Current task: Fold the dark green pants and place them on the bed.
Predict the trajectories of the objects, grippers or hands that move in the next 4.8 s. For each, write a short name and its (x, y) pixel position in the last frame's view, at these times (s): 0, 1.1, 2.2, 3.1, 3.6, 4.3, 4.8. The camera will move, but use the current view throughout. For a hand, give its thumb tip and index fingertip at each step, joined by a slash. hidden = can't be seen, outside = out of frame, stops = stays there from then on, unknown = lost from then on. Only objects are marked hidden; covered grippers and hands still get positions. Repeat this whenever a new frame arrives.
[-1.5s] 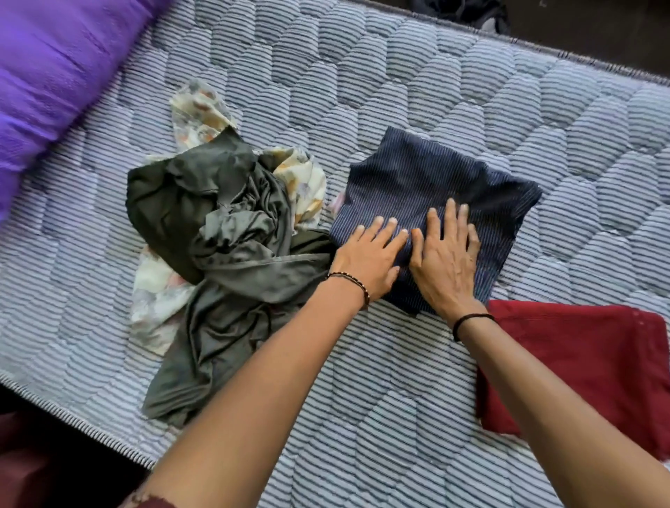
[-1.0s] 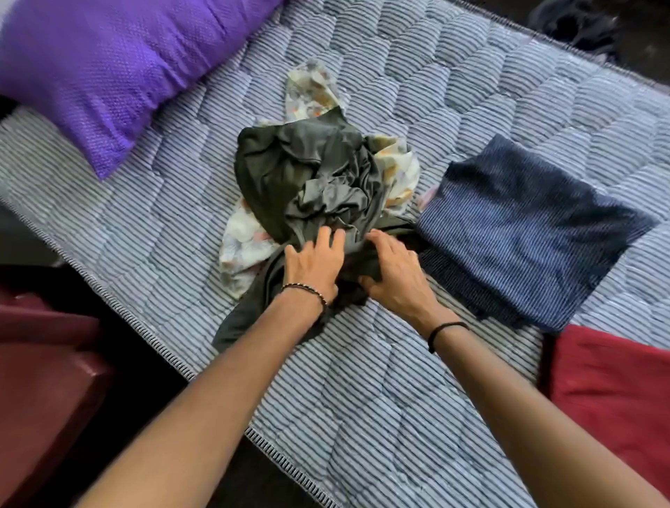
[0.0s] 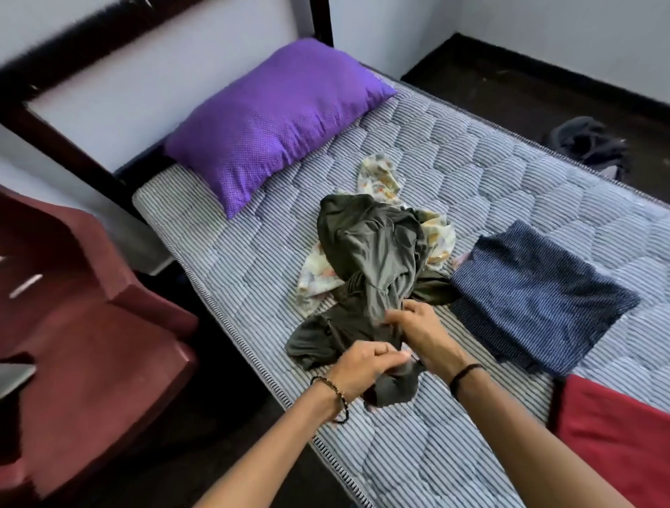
olive green garment with white tag: (375, 314) (411, 388) (327, 385) (354, 289) (346, 363) (329, 379) (345, 341)
left hand: (410, 354)/(400, 376) (348, 358)/(318, 361) (311, 275)/(329, 244) (244, 235)/(267, 248) (290, 170)/(303, 205) (253, 247)/(259, 256) (299, 380)/(293, 350)
right hand: (378, 322)/(392, 318) (436, 325)/(441, 332) (317, 301)/(315, 267) (400, 113)/(403, 114) (248, 244)/(277, 241) (281, 243)/(270, 141) (263, 61)/(283, 119)

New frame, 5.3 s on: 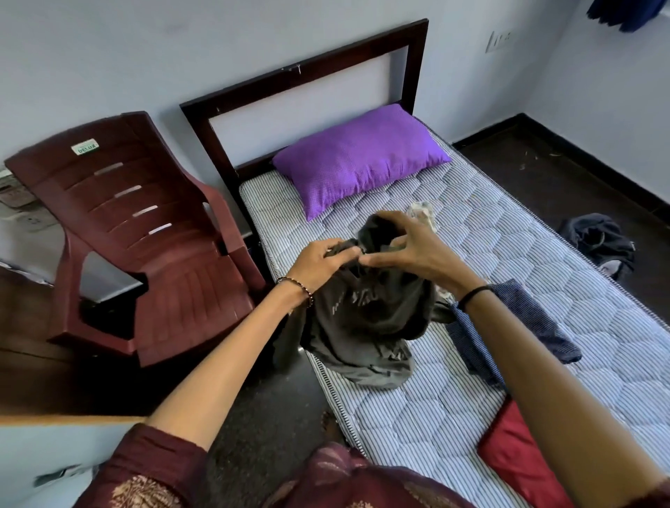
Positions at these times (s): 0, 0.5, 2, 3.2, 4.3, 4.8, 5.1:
olive green garment with white tag: (364, 309) (381, 299) (378, 304) (370, 328) (354, 325) (362, 313) (370, 299)
left hand: (361, 250)/(360, 257) (351, 293)/(344, 285) (357, 284)/(356, 288) (347, 273)/(355, 276) (322, 276)/(328, 278) (362, 290)/(359, 278) (350, 316)/(346, 321)
right hand: (363, 263)/(371, 221) (376, 242)/(382, 248) (375, 216)/(383, 227) (357, 272)/(354, 269) (348, 263)/(347, 263) (361, 232)/(361, 233) (383, 210)/(384, 215)

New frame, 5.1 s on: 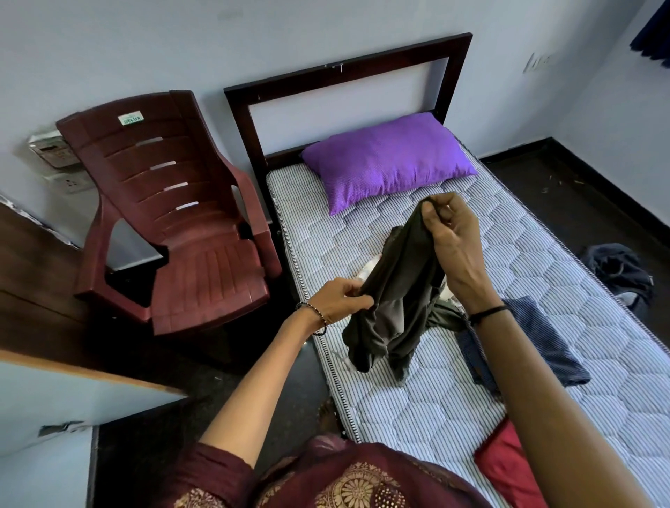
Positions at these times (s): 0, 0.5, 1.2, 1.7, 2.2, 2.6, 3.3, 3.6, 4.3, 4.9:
olive green garment with white tag: (398, 288) (402, 285) (391, 296) (398, 293) (403, 289) (408, 280) (411, 280) (414, 279) (416, 280) (394, 277)
left hand: (375, 303)/(368, 308) (378, 302)/(376, 301) (339, 284)/(337, 311) (338, 303)/(331, 315) (338, 309)/(331, 302) (334, 308)/(342, 305) (384, 299)/(367, 298) (386, 299)/(376, 302) (339, 278)/(337, 293) (342, 268)/(322, 266)
right hand: (424, 203)/(423, 208) (436, 195)/(435, 199) (452, 211)/(450, 214) (459, 215)/(456, 219) (462, 207)/(459, 210) (457, 201)/(455, 204) (450, 195)/(448, 199) (453, 192)/(451, 196) (488, 196)/(484, 201) (496, 225)/(493, 229)

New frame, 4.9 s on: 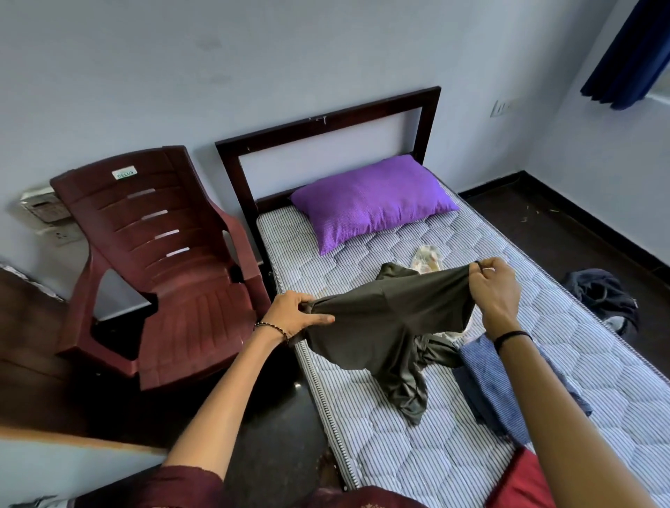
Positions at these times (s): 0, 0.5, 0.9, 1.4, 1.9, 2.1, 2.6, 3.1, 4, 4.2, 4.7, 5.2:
olive green garment with white tag: (385, 319) (369, 268) (358, 259) (363, 289) (375, 307) (376, 314) (355, 331) (365, 296) (384, 294) (382, 289) (367, 304) (390, 335)
left hand: (334, 313)/(314, 312) (326, 206)/(320, 206) (338, 198)/(328, 186) (339, 240)/(338, 235) (349, 242)/(349, 244) (356, 249)/(355, 233) (351, 243)/(348, 228) (330, 252)/(355, 298) (364, 266)/(366, 262) (355, 246)/(364, 239) (342, 248)/(350, 253) (365, 307)/(367, 312)
right hand: (478, 264)/(476, 268) (500, 226)/(498, 227) (496, 221)/(496, 222) (488, 235)/(487, 238) (444, 233)/(441, 243) (405, 243)/(405, 252) (346, 284)/(346, 265) (372, 254)/(365, 238) (407, 224)/(396, 225) (431, 220)/(397, 233) (388, 277)/(376, 269) (399, 297)/(391, 302)

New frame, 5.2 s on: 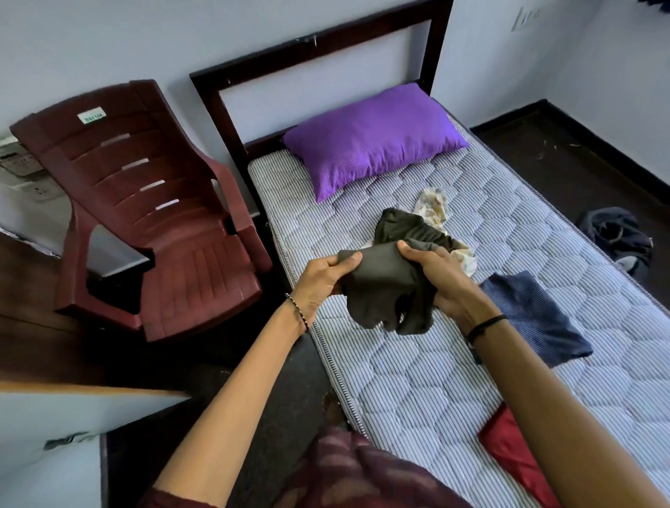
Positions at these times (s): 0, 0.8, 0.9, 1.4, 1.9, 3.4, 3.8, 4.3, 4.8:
olive green garment with white tag: (387, 285) (369, 216) (366, 210) (364, 318) (379, 350) (381, 336) (375, 329) (368, 338) (375, 343)
left hand: (360, 256)/(363, 262) (345, 173)/(350, 175) (342, 173)/(347, 176) (365, 358)/(359, 366) (400, 414)/(385, 425) (337, 312)/(327, 313) (335, 298)/(332, 306) (343, 304)/(332, 300) (332, 307)/(330, 298)
right hand: (397, 244)/(389, 250) (381, 177)/(377, 178) (379, 178)/(375, 178) (383, 354)/(384, 352) (404, 393)/(407, 390) (344, 304)/(351, 309) (338, 295)/(341, 297) (355, 296)/(355, 297) (375, 289)/(383, 291)

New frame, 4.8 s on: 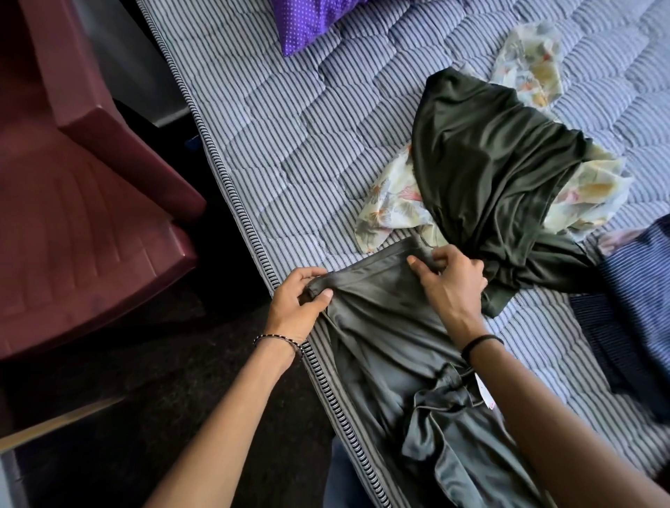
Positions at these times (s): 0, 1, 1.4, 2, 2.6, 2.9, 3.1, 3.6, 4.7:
olive green garment with white tag: (424, 372) (426, 388) (429, 372) (435, 378) (439, 382) (441, 394) (437, 386) (439, 382) (430, 378)
left hand: (329, 294)/(326, 276) (377, 357)/(387, 341) (449, 450)/(403, 399) (443, 442)/(413, 442) outside (442, 467)/(413, 467) (432, 447)/(399, 428) (422, 425)/(414, 412) (436, 398)/(413, 391)
right hand: (416, 253)/(431, 254) (468, 322)/(474, 316) (505, 419)/(523, 413) (537, 448)/(546, 455) (571, 483)/(580, 503) (577, 495)/outside outside outside (514, 393)/(527, 366)

